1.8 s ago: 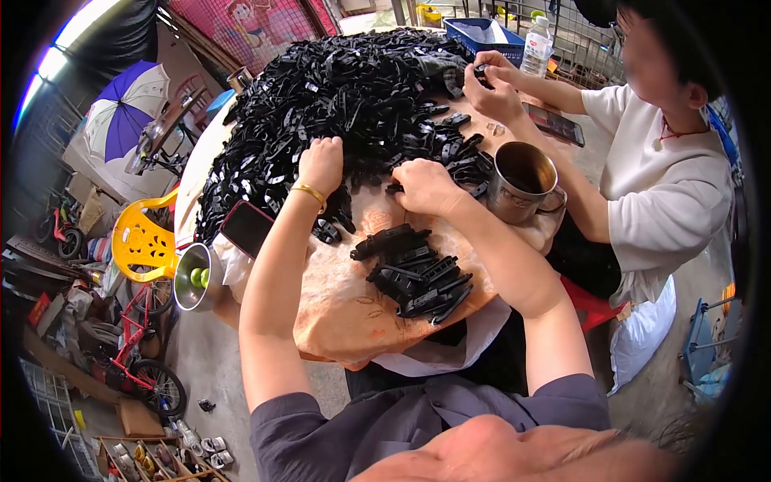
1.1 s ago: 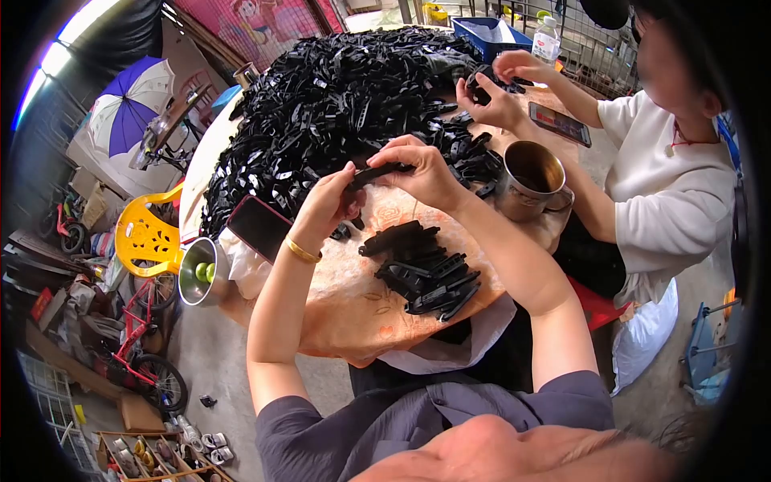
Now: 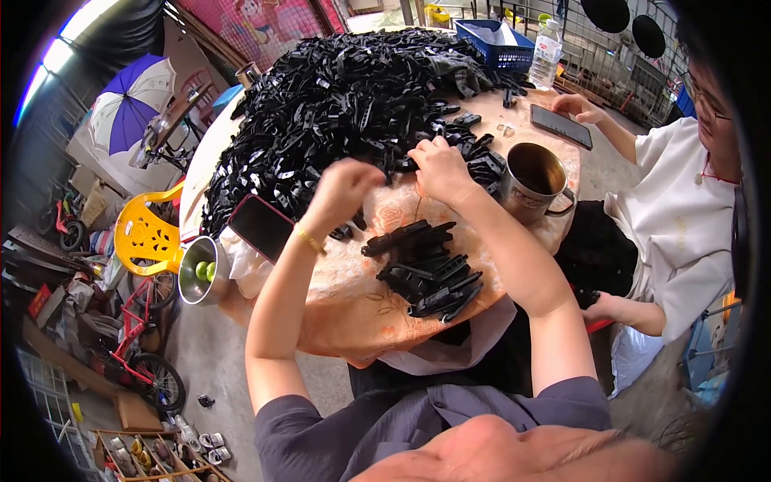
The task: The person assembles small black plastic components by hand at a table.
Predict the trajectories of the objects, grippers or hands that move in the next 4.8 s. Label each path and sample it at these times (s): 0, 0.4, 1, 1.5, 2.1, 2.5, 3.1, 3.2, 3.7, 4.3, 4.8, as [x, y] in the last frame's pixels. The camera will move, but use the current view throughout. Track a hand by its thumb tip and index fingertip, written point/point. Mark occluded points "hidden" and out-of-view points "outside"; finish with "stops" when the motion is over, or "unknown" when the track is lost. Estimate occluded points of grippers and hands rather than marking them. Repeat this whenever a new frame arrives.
black plastic clip piece: [410, 163] [406, 158] [395, 166] [384, 159] [376, 175] [384, 180] [433, 222] hidden hidden hidden hidden
black plastic clip piece: hidden hidden hidden hidden hidden hidden hidden hidden [380, 203] [370, 171] [383, 177]
left hand: [379, 180]/[378, 174] [328, 145]/[329, 143] [385, 177]/[388, 171] [363, 170]/[378, 171] [372, 178]/[374, 165] [377, 189]/[378, 162] [393, 161]/[393, 160] [381, 128]/[368, 120] [369, 141]/[364, 138] [375, 176]/[367, 161] [375, 182]/[375, 167]
right hand: [422, 168]/[416, 160] [406, 165]/[409, 157] [379, 179]/[385, 155] [393, 162]/[388, 144] [384, 182]/[379, 165] [386, 195]/[384, 174] [409, 190]/[410, 180] [399, 187]/[402, 180] [385, 191]/[384, 186] [385, 174]/[385, 166] [387, 191]/[385, 172]

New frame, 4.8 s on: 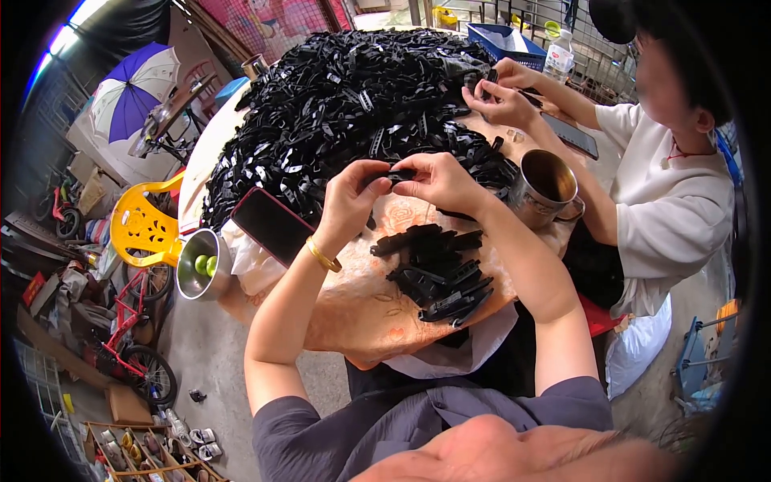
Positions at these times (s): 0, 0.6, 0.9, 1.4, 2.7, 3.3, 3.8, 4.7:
black plastic clip piece: hidden hidden hidden [369, 134] [407, 226] hidden hidden hidden
left hand: [385, 181]/[385, 166] [418, 193]/[421, 193] [372, 139]/[366, 139] [371, 147]/[366, 138] [411, 233]/[411, 212] [430, 121]/[413, 119] [385, 162]/[375, 154] [386, 174]/[384, 158]
right hand: [397, 190]/[395, 171] [445, 172]/[445, 169] [440, 169]/[439, 165] [413, 154]/[417, 142] [404, 192]/[400, 177] [403, 226]/[391, 213] [404, 153]/[396, 151] [401, 178]/[401, 150]

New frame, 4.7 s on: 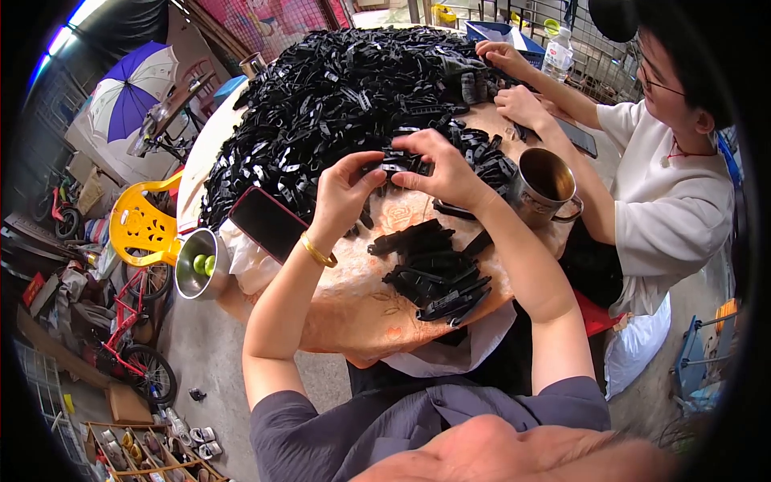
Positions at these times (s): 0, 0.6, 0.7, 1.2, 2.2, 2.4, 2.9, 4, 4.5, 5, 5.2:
black plastic clip piece: [395, 163] [412, 212] [415, 221] hidden hidden hidden hidden hidden hidden hidden hidden
black plastic clip piece: hidden hidden hidden [410, 189] [378, 181] [381, 176] [387, 180] [414, 211] stops
black plastic clip piece: hidden hidden hidden hidden hidden hidden hidden [399, 161] [387, 182] stops
black plastic clip piece: hidden hidden hidden hidden hidden hidden hidden [369, 170] [375, 185] stops
left hand: [382, 173]/[381, 157] [402, 212]/[403, 203] [401, 214]/[397, 216] [391, 104]/[380, 93] [386, 187]/[378, 167] [388, 186]/[385, 170] [385, 187]/[387, 164] [360, 153]/[373, 147] [379, 179]/[387, 175] [388, 189]/[388, 172] [387, 188]/[388, 172]
right hand: [397, 177]/[398, 149] [423, 147]/[419, 140] [427, 177]/[414, 163] [420, 183]/[415, 180] [390, 191]/[380, 175] [394, 189]/[382, 172] [398, 191]/[387, 171] [395, 174]/[395, 154] [392, 191]/[387, 177] [398, 192]/[386, 166] [400, 188]/[387, 167]

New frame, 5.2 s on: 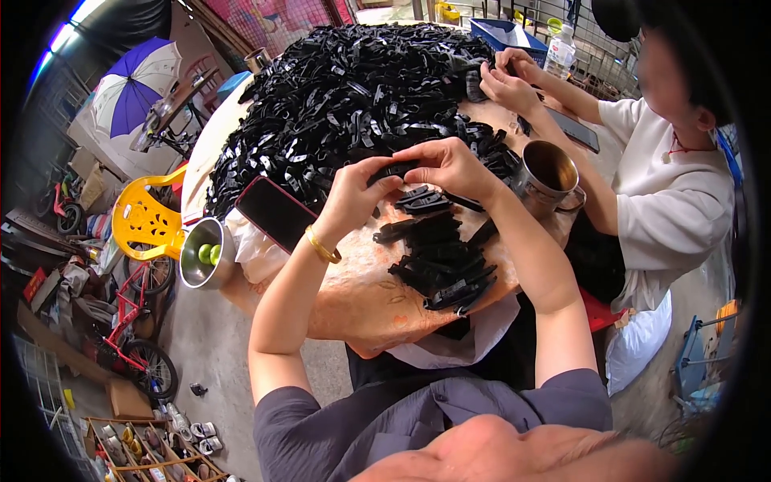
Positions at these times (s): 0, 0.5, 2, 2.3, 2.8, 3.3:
handful of black plastic clips: hidden hidden [456, 258] [461, 257] [450, 264] [473, 297]
left hand: [395, 179]/[396, 163] [433, 242]/[425, 204] [438, 372]/[437, 366] [468, 250]/[473, 233] [459, 247]/[456, 221] [448, 348]/[465, 306]
right hand: [408, 179]/[396, 158] [444, 269]/[440, 200] [481, 343]/[487, 332] [454, 297]/[470, 246] [455, 288]/[460, 267] [470, 345]/[471, 328]

